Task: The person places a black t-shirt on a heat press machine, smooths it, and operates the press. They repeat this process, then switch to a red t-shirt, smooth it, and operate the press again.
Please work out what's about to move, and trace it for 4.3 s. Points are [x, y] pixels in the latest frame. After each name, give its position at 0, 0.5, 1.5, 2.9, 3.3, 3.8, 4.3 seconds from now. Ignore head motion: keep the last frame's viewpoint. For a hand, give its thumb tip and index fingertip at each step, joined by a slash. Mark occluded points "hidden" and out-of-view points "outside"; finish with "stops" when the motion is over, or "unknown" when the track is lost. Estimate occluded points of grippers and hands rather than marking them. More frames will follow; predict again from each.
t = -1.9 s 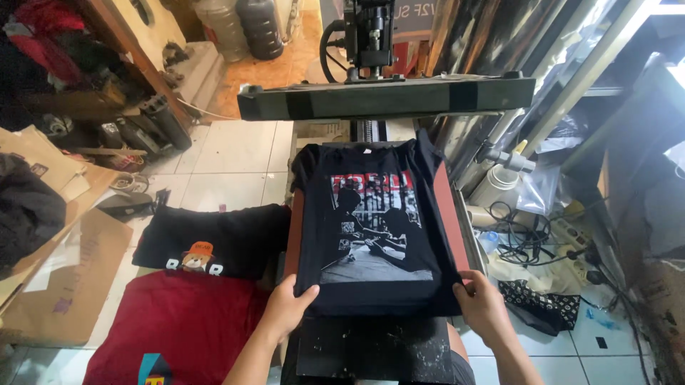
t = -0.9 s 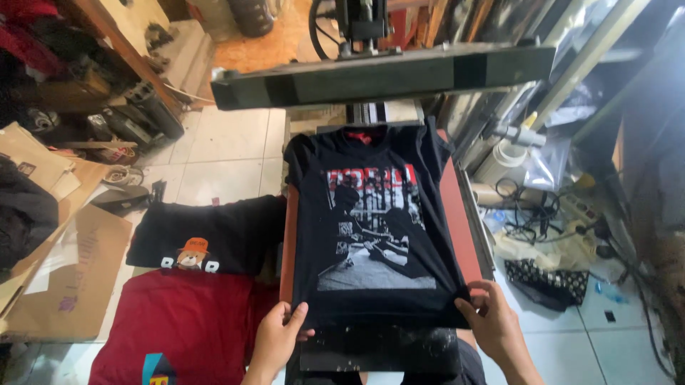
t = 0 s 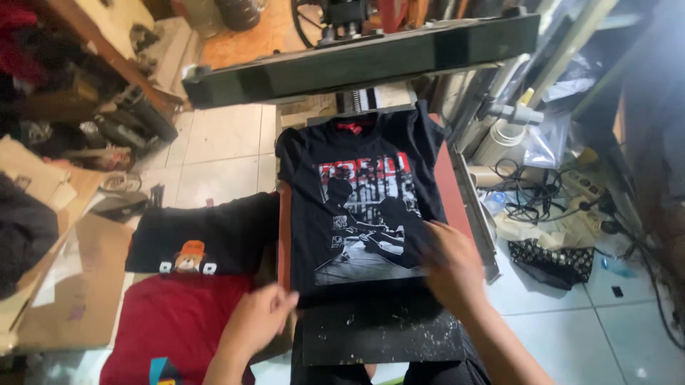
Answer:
black t-shirt with red and white graphic: [366, 212] [363, 202] [365, 207] [367, 210] [371, 209] [369, 198] [360, 165]
heat press sliding lower platen with reddish pad: [370, 214] [370, 214] [370, 214] [370, 214] [373, 210] [372, 200] [363, 165]
left hand: [296, 295]/[283, 319] [354, 265]/[336, 225] [352, 269]/[335, 229] [296, 307]/[282, 281] [297, 303]/[280, 284] [290, 286]/[281, 269] [292, 243]/[281, 231]
right hand: [426, 249]/[424, 224] [406, 226]/[423, 199] [402, 245]/[411, 212] [471, 294]/[484, 264] [473, 290]/[485, 265] [471, 273]/[480, 250] [454, 227]/[456, 226]

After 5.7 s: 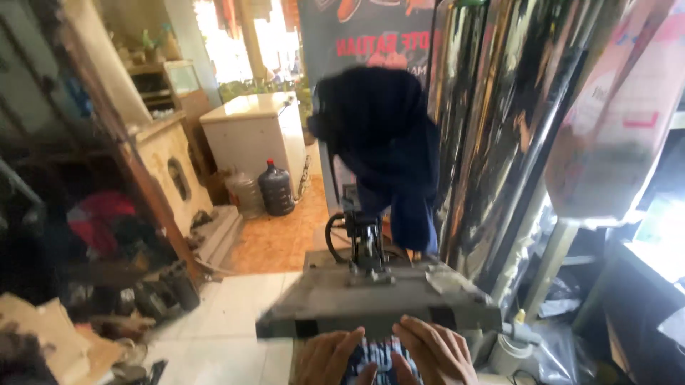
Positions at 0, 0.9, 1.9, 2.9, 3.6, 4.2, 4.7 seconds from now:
heat press upper platen with lever: [375, 299] [382, 260] [375, 287] [377, 350] stops
press handle wrapped in navy cloth: [380, 134] [391, 127] [403, 288] outside stops
left hand: [373, 359]/[362, 328] [379, 43]/[371, 27] [391, 333]/[384, 294] outside outside outside outside
right hand: [397, 348]/[394, 330] [366, 50]/[386, 19] [418, 336]/[400, 293] outside outside outside outside

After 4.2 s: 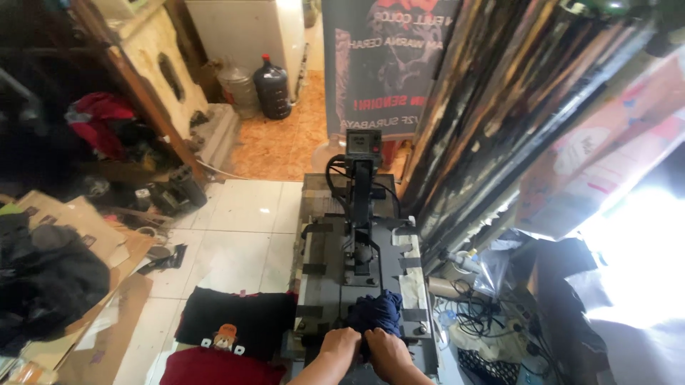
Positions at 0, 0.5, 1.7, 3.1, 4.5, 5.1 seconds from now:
heat press upper platen with lever: [361, 271] [362, 270] [362, 270] [360, 269] [360, 267] [356, 233]
press handle wrapped in navy cloth: [375, 313] [375, 314] [376, 314] [373, 313] [374, 313] [383, 247]
left hand: [355, 350]/[352, 359] [353, 344]/[351, 354] [357, 351]/[355, 353] [357, 354]/[353, 345] [363, 354]/[359, 330] [367, 265]/[364, 240]
right hand: [373, 353]/[370, 346] [378, 353]/[370, 347] [376, 352]/[370, 345] [371, 356]/[369, 345] [369, 357]/[369, 333] [386, 271]/[385, 244]

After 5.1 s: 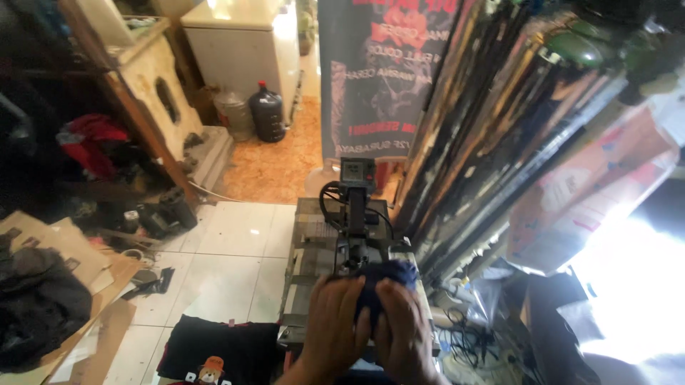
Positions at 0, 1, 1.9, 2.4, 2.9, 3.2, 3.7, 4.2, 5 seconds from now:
black t-shirt with red and white graphic: hidden hidden [360, 340] [352, 342] [349, 337] [348, 333] [350, 356] [350, 370] [350, 374]
heat press upper platen with lever: [353, 273] [363, 277] [362, 290] stops
heat press sliding lower platen with reddish pad: hidden hidden [359, 343] [359, 343] [348, 349] [347, 349] [349, 377] outside outside
press handle wrapped in navy cloth: [380, 287] [378, 219] [394, 236] [394, 236] [394, 236] [394, 236] [394, 236] [394, 236] hidden
left hand: [366, 309]/[363, 283] [372, 182]/[368, 167] [343, 363]/[345, 346] [333, 351]/[327, 337] [305, 365]/[293, 359] [306, 364]/[297, 368] outside outside [307, 384]/[297, 380]
right hand: [386, 317]/[383, 289] [396, 187]/[390, 163] [397, 347]/[391, 339] [368, 360]/[374, 340] [391, 360]/[413, 344] [392, 357]/[405, 349] outside/[417, 370] outside outside/[398, 384]

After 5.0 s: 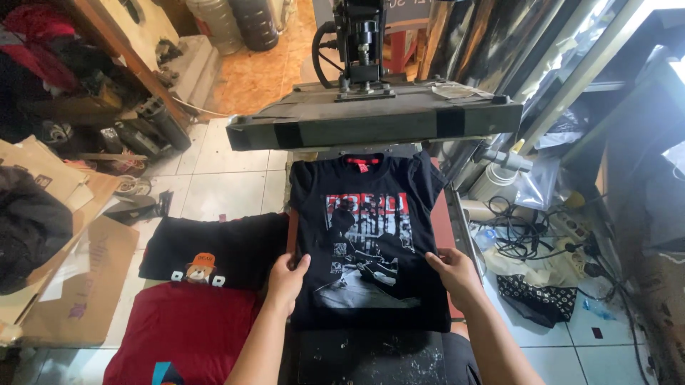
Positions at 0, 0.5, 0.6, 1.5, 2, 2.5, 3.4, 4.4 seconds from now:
black t-shirt with red and white graphic: [368, 244] [372, 253] [374, 256] [377, 284] [375, 229] [343, 274] [211, 251] [211, 251]
red t-shirt with bull print: [184, 336] [184, 336] [184, 336] [184, 336] [184, 336] [184, 336] [184, 336] [148, 322]
left hand: [309, 255]/[297, 255] [315, 272]/[318, 268] [314, 273]/[315, 269] [268, 278]/[253, 248] [271, 269]/[278, 262] [214, 290]/[229, 279] [153, 307]/[147, 288] [82, 352]/[89, 346]
right hand: [427, 253]/[435, 252] [430, 270]/[432, 276] [435, 265]/[440, 270] [477, 280]/[488, 249] [478, 256]/[473, 253] [432, 280]/[427, 276] [250, 325]/[237, 316] [176, 318]/[168, 322]

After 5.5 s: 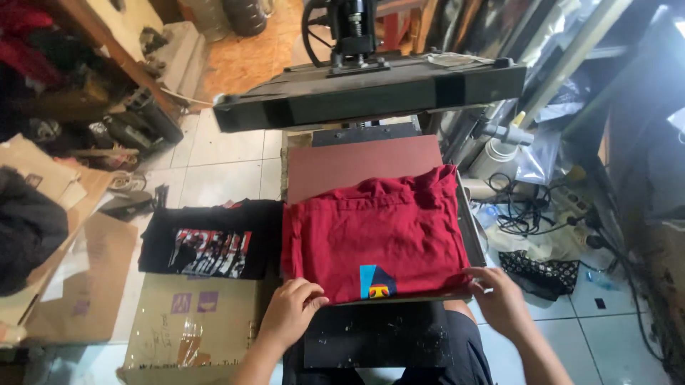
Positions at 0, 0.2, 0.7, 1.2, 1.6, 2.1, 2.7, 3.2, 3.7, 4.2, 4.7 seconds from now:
red t-shirt with bull print: [375, 241] [373, 241] [368, 263] [381, 231] [411, 243] [424, 330] [389, 301] [399, 379] [373, 237] [374, 244] [373, 256]
left hand: [328, 301]/[322, 293] [326, 308]/[324, 284] [278, 229]/[284, 226] [358, 307]/[342, 267] [414, 343]/[381, 329] [401, 322]/[410, 282] [340, 297]/[332, 273] [283, 374]/[281, 370] [322, 291]/[303, 276] [287, 271]/[284, 273] [287, 285]/[290, 290]
right hand: [472, 286]/[462, 273] [456, 284]/[463, 278] [499, 227]/[509, 221] [415, 288]/[419, 288] [387, 261]/[391, 250] [426, 290]/[403, 285] [444, 280]/[439, 259] [508, 361]/[500, 364] [436, 284]/[455, 281] [471, 262]/[475, 265] [470, 268]/[469, 270]

